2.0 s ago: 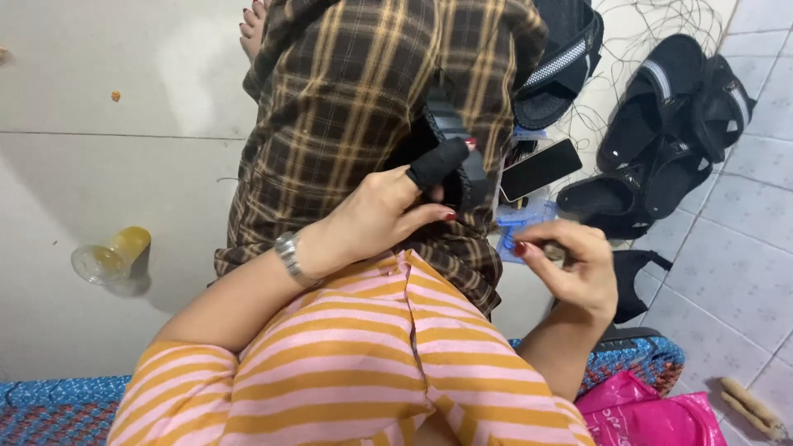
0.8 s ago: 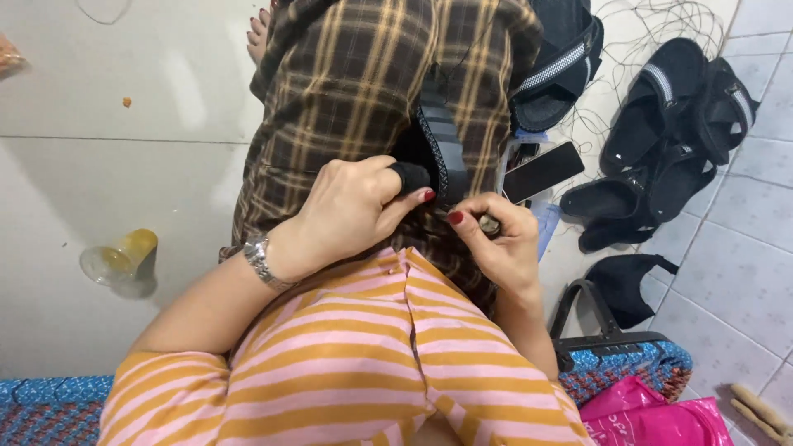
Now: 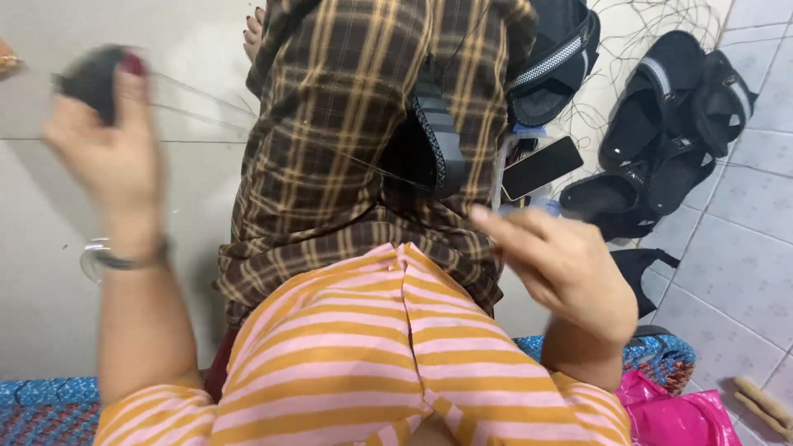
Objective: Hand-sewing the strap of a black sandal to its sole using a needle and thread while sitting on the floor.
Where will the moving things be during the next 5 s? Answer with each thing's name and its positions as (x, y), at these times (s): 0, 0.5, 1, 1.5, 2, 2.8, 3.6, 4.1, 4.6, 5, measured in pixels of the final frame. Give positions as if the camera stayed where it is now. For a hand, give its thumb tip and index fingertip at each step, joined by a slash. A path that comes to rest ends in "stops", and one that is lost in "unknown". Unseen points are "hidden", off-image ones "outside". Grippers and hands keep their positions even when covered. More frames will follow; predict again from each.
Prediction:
wooden-handled sewing awl: (487, 209) (496, 211) (489, 204) (467, 197) (450, 208) (489, 224) (451, 203) (443, 198) (503, 244) (496, 237)
black sewing thread: (297, 139) (433, 196) (429, 197) (424, 197) (419, 197) (335, 162) (412, 195) (425, 196) (445, 215) (440, 214)
left hand: (132, 69)/(119, 70) (429, 216)/(428, 140) (443, 198)/(429, 152) (434, 190)/(417, 151) (406, 213)/(410, 198) (292, 127)/(219, 40) (399, 208)/(388, 200) (414, 214)/(418, 200) (427, 200)/(428, 165) (424, 201)/(423, 145)
right hand: (503, 249)/(477, 212) (489, 227)/(454, 187) (487, 223)/(462, 182) (464, 216)/(445, 178) (463, 221)/(456, 205) (477, 236)/(457, 200) (470, 215)/(466, 193) (467, 210)/(450, 191) (458, 237)/(458, 229) (450, 242)/(453, 238)

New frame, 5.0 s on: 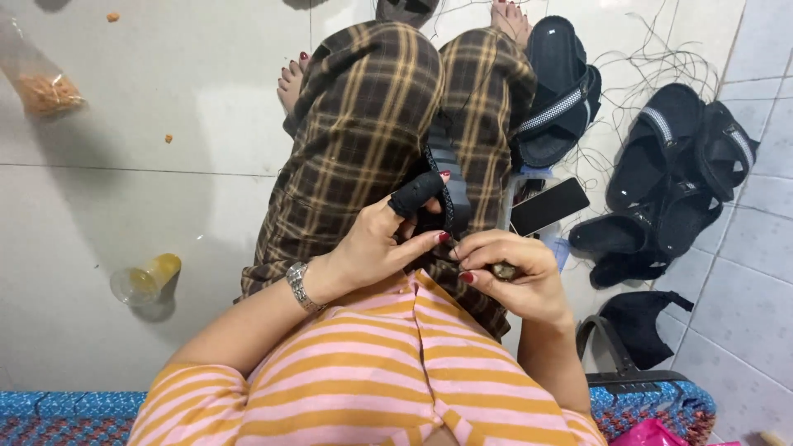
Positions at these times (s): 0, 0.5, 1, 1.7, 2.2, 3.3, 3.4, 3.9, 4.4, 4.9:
black sandal with ridged sole: (446, 183) (455, 180) (454, 176) (451, 168) (452, 164) (449, 167) (450, 164) (448, 162) (451, 166) (452, 170)
wooden-handled sewing awl: (502, 270) (546, 258) (535, 256) (528, 249) (526, 247) (514, 243) (515, 242) (511, 234) (503, 246) (488, 248)
black sewing thread: (451, 248) (486, 251) (481, 247) (477, 238) (477, 235) (471, 236) (472, 234) (470, 230) (464, 234) (458, 238)
left hand: (437, 236)/(438, 187) (459, 231)/(458, 193) (455, 230)/(456, 192) (454, 226)/(452, 176) (461, 224)/(449, 195) (454, 222)/(453, 175) (456, 221)/(454, 177) (448, 218)/(454, 157) (446, 222)/(454, 162) (455, 227)/(444, 203)
right hand: (460, 273)/(463, 270) (514, 261)/(517, 264) (505, 256)/(505, 258) (505, 248)/(503, 248) (504, 249)/(502, 247) (494, 247)/(489, 244) (492, 247)/(488, 243) (492, 244)/(485, 234) (482, 249)/(470, 238) (470, 250)/(456, 250)

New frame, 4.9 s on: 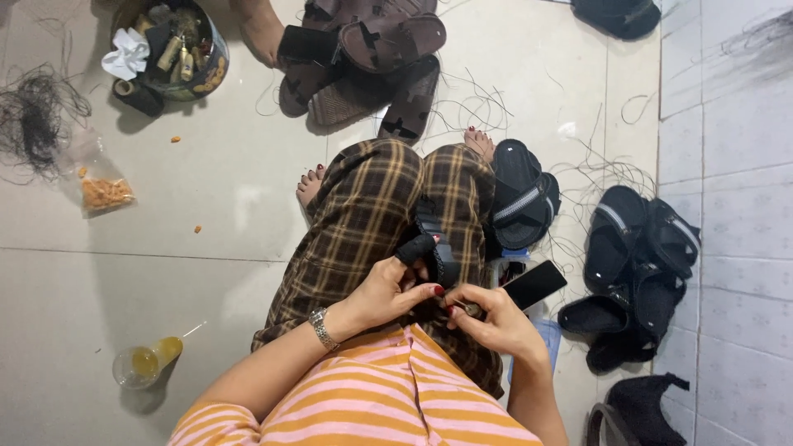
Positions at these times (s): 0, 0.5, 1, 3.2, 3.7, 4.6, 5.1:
wooden-handled sewing awl: (471, 310) (467, 305) (461, 306) hidden (453, 272) (472, 228) (470, 225)
black sewing thread: (444, 301) (439, 297) (436, 301) (368, 259) hidden hidden hidden
left hand: (440, 290)/(430, 271) (428, 288)/(432, 239) (437, 289)/(431, 264) (283, 233)/(268, 212) (433, 302)/(410, 288) (432, 281)/(410, 278) (428, 280)/(409, 279)
right hand: (456, 313)/(444, 313) (446, 309)/(443, 305) (440, 306)/(436, 311) (738, 325)/(741, 329) (430, 267)/(442, 229) (449, 216)/(446, 211) (447, 220)/(444, 213)

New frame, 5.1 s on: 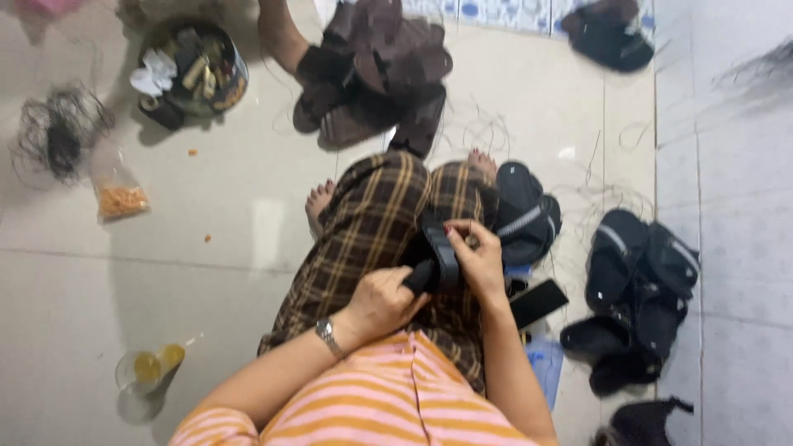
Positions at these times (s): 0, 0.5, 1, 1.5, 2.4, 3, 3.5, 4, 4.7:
black sandal with ridged sole: (437, 251) (436, 256) (437, 253) (437, 251) (436, 257) (437, 253) (431, 253) (436, 260) (443, 269)
wooden-handled sewing awl: (471, 240) (471, 243) (471, 241) (471, 238) (503, 109) (551, 190) (449, 283) (460, 305) (488, 345)
left hand: (429, 293)/(410, 292) (428, 292)/(410, 291) (428, 287)/(410, 285) (427, 288)/(407, 290) (424, 297)/(423, 282) (436, 290)/(424, 281) (433, 300)/(419, 292) (435, 317)/(415, 316) (426, 281)/(407, 299)
right hand: (449, 235)/(445, 228) (448, 235)/(445, 230) (451, 232)/(447, 225) (449, 231)/(446, 226) (469, 99)/(519, 62) (527, 189)/(544, 165) (432, 278)/(436, 240) (442, 301)/(448, 259) (460, 321)/(451, 327)

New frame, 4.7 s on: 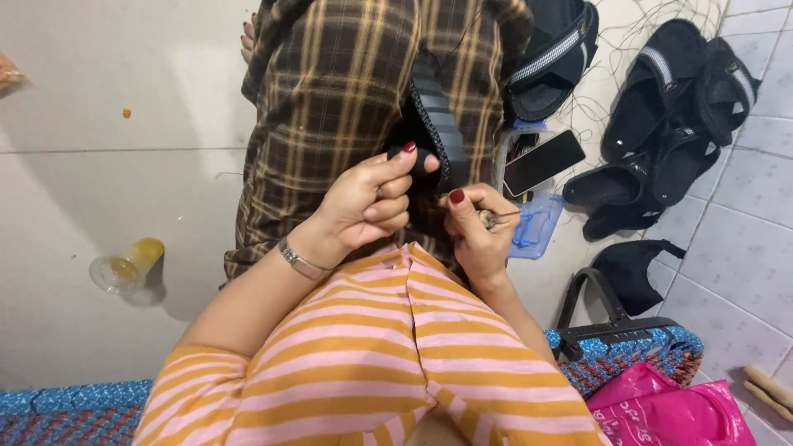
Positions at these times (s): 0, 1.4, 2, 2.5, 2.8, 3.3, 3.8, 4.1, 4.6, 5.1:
black sandal with ridged sole: (434, 126) (412, 43) (428, 98) (428, 98) (428, 98) (440, 100) (441, 101) (436, 103) stops
wooden-handled sewing awl: (489, 218) (451, 142) (462, 255) (487, 224) (502, 205) (501, 203) (478, 182) (468, 189) (454, 184) (455, 192)
black sewing thread: (444, 186) hidden (422, 209) (206, 131) (408, 175) (408, 175) hidden hidden hidden (433, 191)
left hand: (411, 145)/(386, 172) (416, 174)/(411, 124) (412, 204)/(422, 171) (70, 94)/(38, 61) (395, 196)/(373, 101) (436, 180)/(433, 130) (435, 168)/(423, 150) (432, 174)/(416, 158) (424, 181)/(405, 160) (401, 220)/(412, 210)
right hand: (456, 191)/(445, 199) (426, 129)/(420, 74) (431, 232)/(423, 224) (500, 221)/(485, 178) (489, 214)/(466, 177) (494, 221)/(465, 176) (489, 207)/(464, 172) (488, 215)/(460, 180) (470, 201)/(455, 179) (462, 203)/(459, 189)

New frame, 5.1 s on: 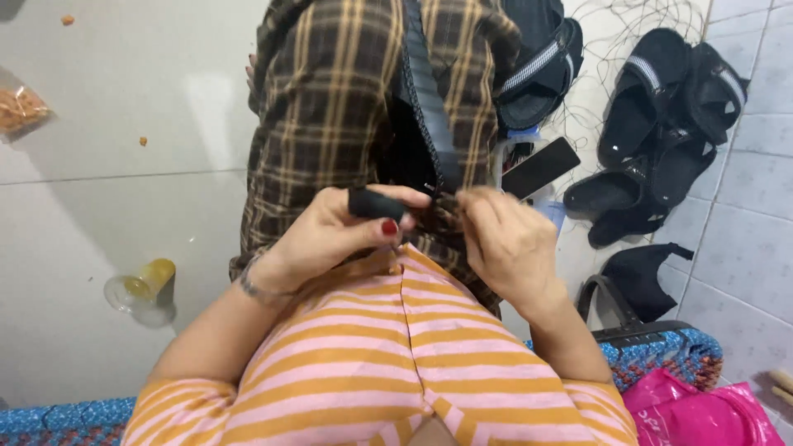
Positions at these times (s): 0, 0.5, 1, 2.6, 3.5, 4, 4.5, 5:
wooden-handled sewing awl: (454, 198) (481, 218) (508, 237) (751, 244) (489, 218) (487, 210) (489, 212) (482, 203)
black sewing thread: (430, 198) (443, 201) (452, 213) hidden (436, 195) (268, 166) hidden hidden
left hand: (398, 228)/(409, 217) (424, 221)/(432, 199) (433, 202)/(435, 160) (225, 134)/(204, 107) (407, 162)/(394, 178) (145, 112)/(106, 104) (430, 194)/(415, 153) (423, 196)/(408, 161)
right hand: (461, 209)/(458, 195) (510, 239)/(477, 201) (463, 247)/(470, 241) (686, 177)/(700, 163) (450, 214)/(453, 219) (485, 229)/(458, 192) (493, 223)/(455, 179) (490, 225)/(452, 188)

